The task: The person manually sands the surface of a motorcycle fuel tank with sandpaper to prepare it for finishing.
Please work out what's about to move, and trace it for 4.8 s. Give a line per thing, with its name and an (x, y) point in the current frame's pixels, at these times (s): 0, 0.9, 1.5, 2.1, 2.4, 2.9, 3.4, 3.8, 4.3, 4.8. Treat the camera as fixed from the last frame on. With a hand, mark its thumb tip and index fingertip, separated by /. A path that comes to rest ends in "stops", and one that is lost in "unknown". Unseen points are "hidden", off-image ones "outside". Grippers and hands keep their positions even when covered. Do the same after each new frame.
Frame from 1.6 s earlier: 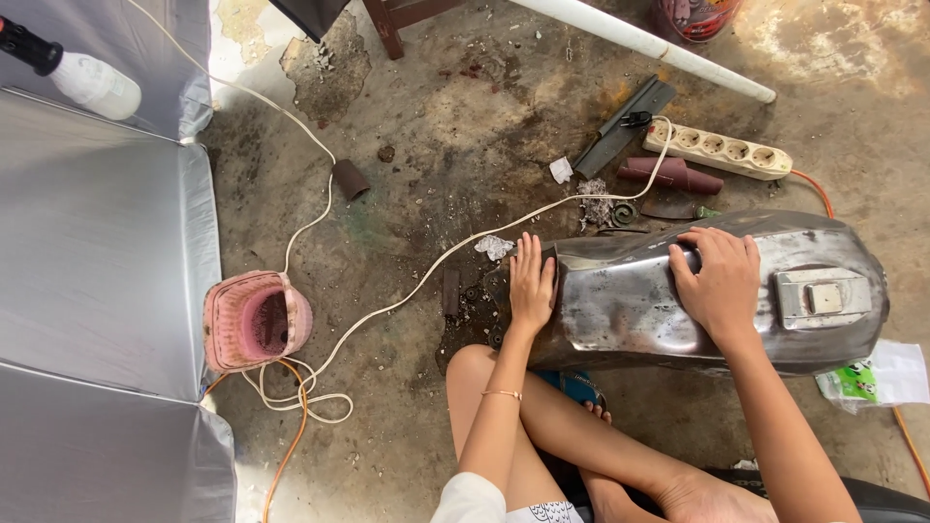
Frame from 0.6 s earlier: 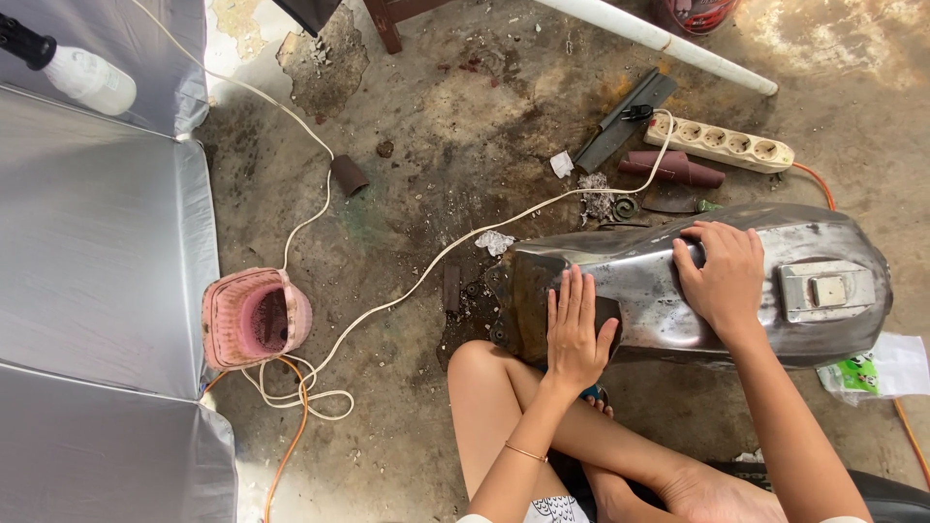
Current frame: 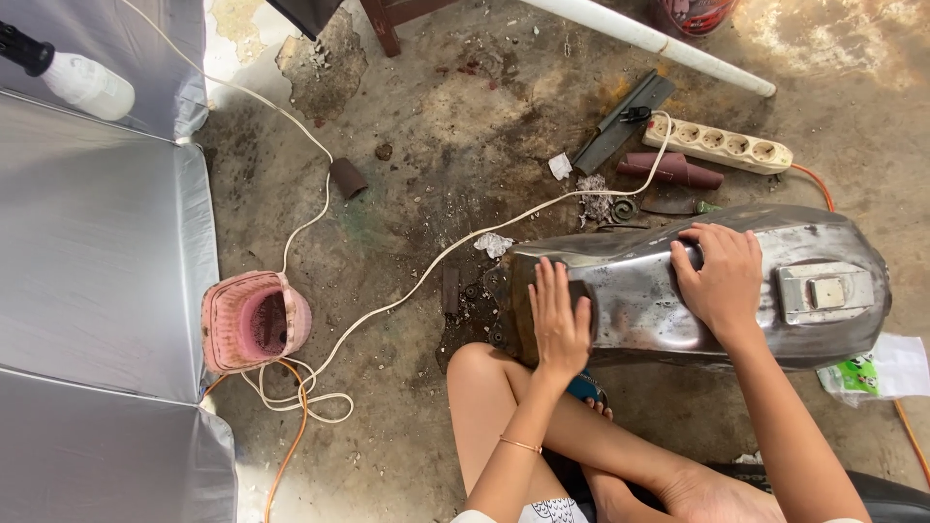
dark sandpaper sheet: (568, 305) (578, 306) (597, 317) (559, 285) (589, 298) (583, 299) (555, 273) (615, 319) (558, 273) (607, 314)
left hand: (583, 295)/(557, 260) (601, 300)/(577, 261) (621, 315)/(593, 274) (575, 272)/(557, 244) (620, 291)/(599, 252) (614, 293)/(594, 253) (575, 256)/(557, 233) (648, 324)/(632, 276) (578, 255)/(561, 233) (640, 312)/(623, 269)

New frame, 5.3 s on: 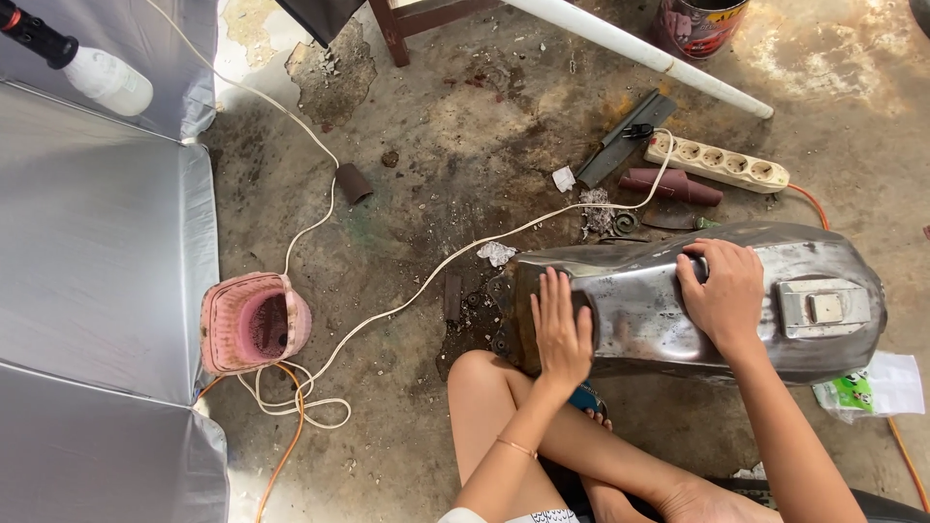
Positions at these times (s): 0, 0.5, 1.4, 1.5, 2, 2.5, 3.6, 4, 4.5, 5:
dark sandpaper sheet: (570, 315) (552, 290) (548, 286) (555, 291) (575, 297) (588, 319) (581, 293) (558, 288) (565, 292) (581, 311)
left hand: (587, 304)/(566, 270) (564, 282)/(548, 256) (562, 274)/(548, 249) (572, 279)/(557, 251) (595, 286)/(582, 252) (616, 318)/(602, 276) (603, 282)/(584, 250) (571, 274)/(555, 250) (582, 281)/(570, 251) (603, 306)/(583, 267)

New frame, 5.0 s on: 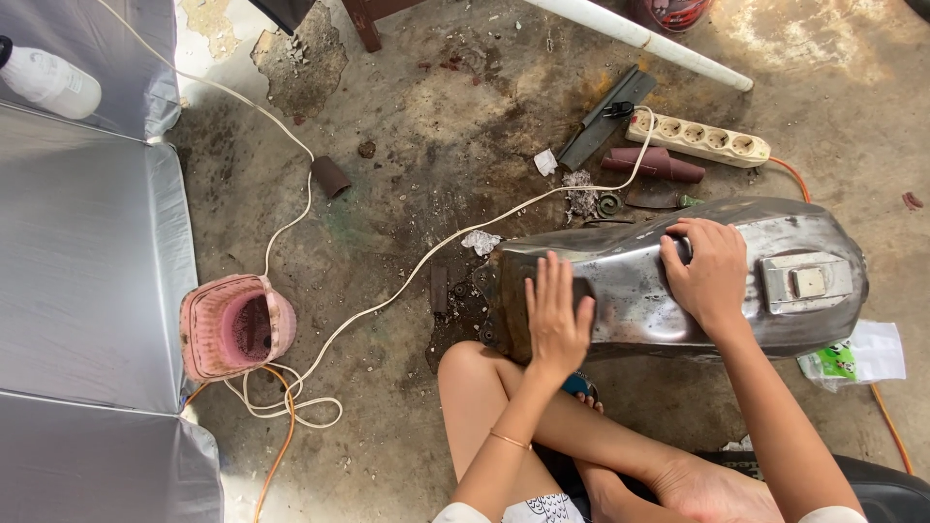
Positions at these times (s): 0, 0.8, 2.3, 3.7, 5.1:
dark sandpaper sheet: (567, 301) (544, 287) (527, 269) (558, 313) (578, 299)
left hand: (589, 294)/(567, 256) (554, 274)/(537, 246) (539, 261)/(521, 236) (576, 307)/(548, 269) (604, 296)/(581, 254)

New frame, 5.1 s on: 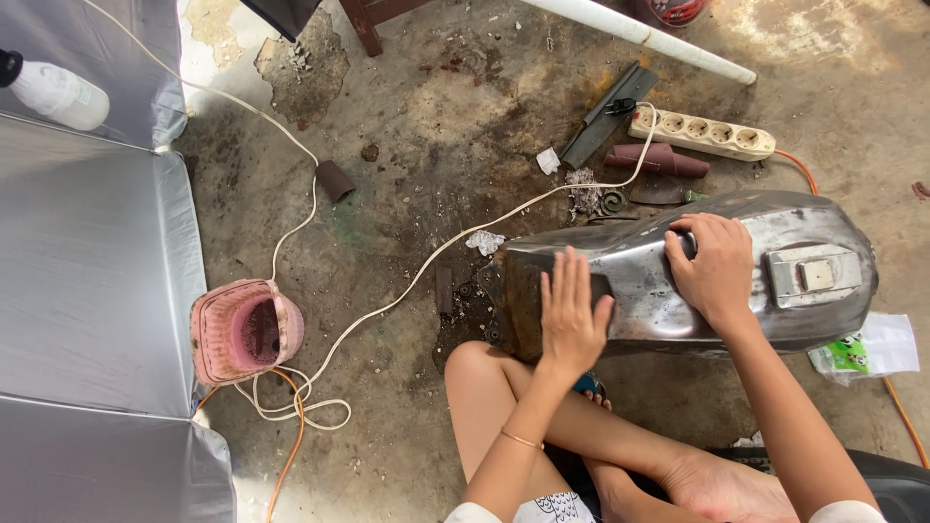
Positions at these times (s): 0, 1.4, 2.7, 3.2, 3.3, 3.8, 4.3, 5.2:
dark sandpaper sheet: (583, 299) (571, 259) (582, 309) (557, 264) (557, 272) (585, 272) (593, 305) (588, 302)
left hand: (609, 296)/(585, 254) (597, 249)/(578, 223) (610, 307)/(588, 267) (577, 252)/(559, 226) (578, 259)/(558, 231) (612, 268)/(590, 231) (627, 306)/(606, 263) (620, 301)/(591, 258)

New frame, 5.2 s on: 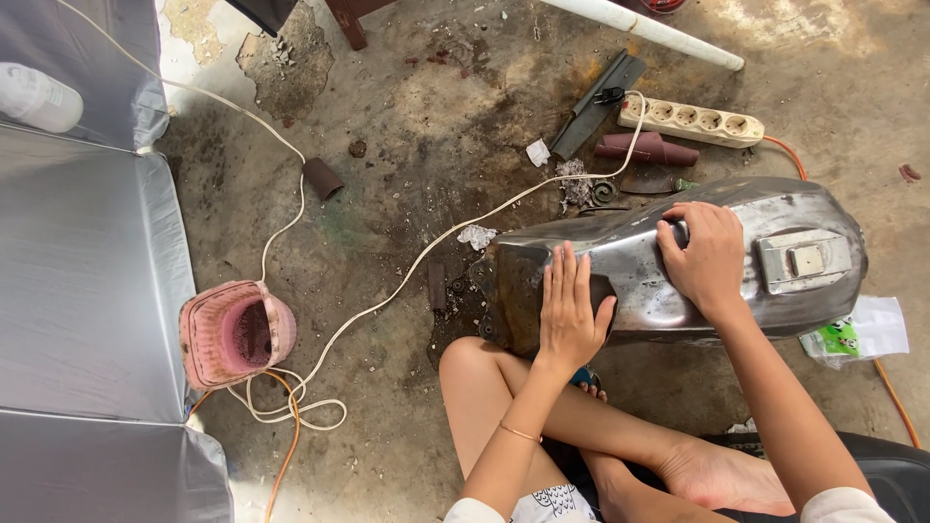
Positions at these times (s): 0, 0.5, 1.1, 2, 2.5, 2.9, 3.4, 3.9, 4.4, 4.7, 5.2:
dark sandpaper sheet: (584, 298) (567, 255) (556, 267) (537, 268) (565, 289) (628, 271) (628, 263) (622, 268) (618, 264) (637, 269) (613, 257)
left hand: (617, 296)/(586, 254) (591, 244)/(564, 217) (576, 251)/(553, 223) (552, 255)/(530, 229) (584, 273)/(558, 240) (667, 263)/(640, 223) (666, 258)/(641, 217) (661, 265)/(638, 221) (654, 267)/(638, 220) (670, 296)/(672, 242) (643, 273)/(640, 219)
right hand: (662, 220)/(668, 217) (663, 223)/(668, 218) (661, 223)/(667, 216) (664, 224)/(670, 218) (656, 220)/(668, 210) (661, 219)/(669, 207) (660, 213)/(671, 205) (663, 213)/(672, 206) (666, 217)/(676, 205) stops

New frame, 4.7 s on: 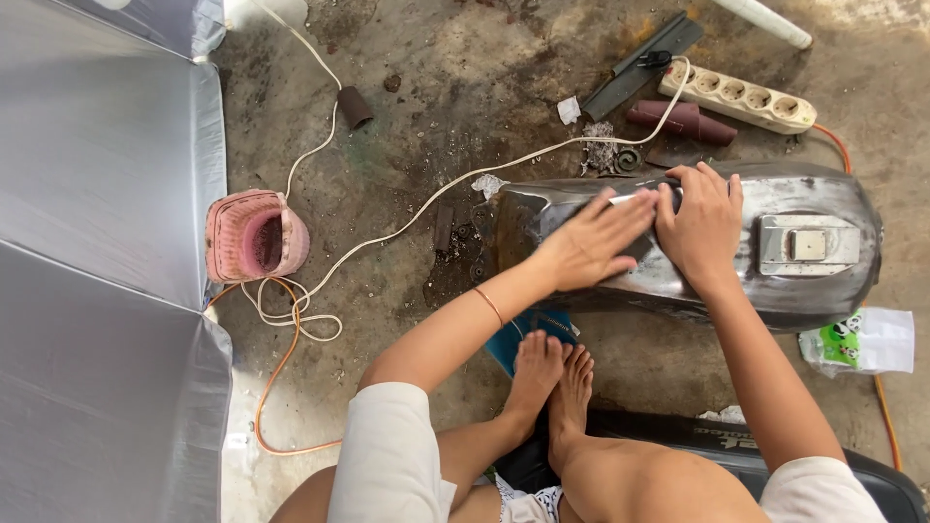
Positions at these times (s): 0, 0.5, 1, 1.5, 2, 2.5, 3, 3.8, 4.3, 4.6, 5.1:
dark sandpaper sheet: (615, 232) (591, 216) (608, 224) (586, 218) (586, 235) (532, 213) (552, 203) (550, 209) (560, 211) (550, 216) (619, 229)
left hand: (641, 264)/(655, 211) (617, 235)/(625, 181) (632, 252)/(646, 197) (616, 213)/(595, 179) (618, 236)/(604, 192) (551, 203)/(538, 181) (583, 187)/(562, 164) (575, 195)/(556, 174) (590, 198)/(571, 171) (571, 201)/(553, 177) (632, 221)/(600, 172)
right hand: (662, 187)/(670, 176) (665, 187)/(674, 170) (661, 193)/(669, 175) (654, 196)/(667, 177) (642, 193)/(656, 182) (640, 189)/(653, 182) (631, 184)/(644, 177) (638, 185)/(645, 180) (633, 182)/(644, 178) (637, 180)/(648, 171) (669, 226)/(678, 192)

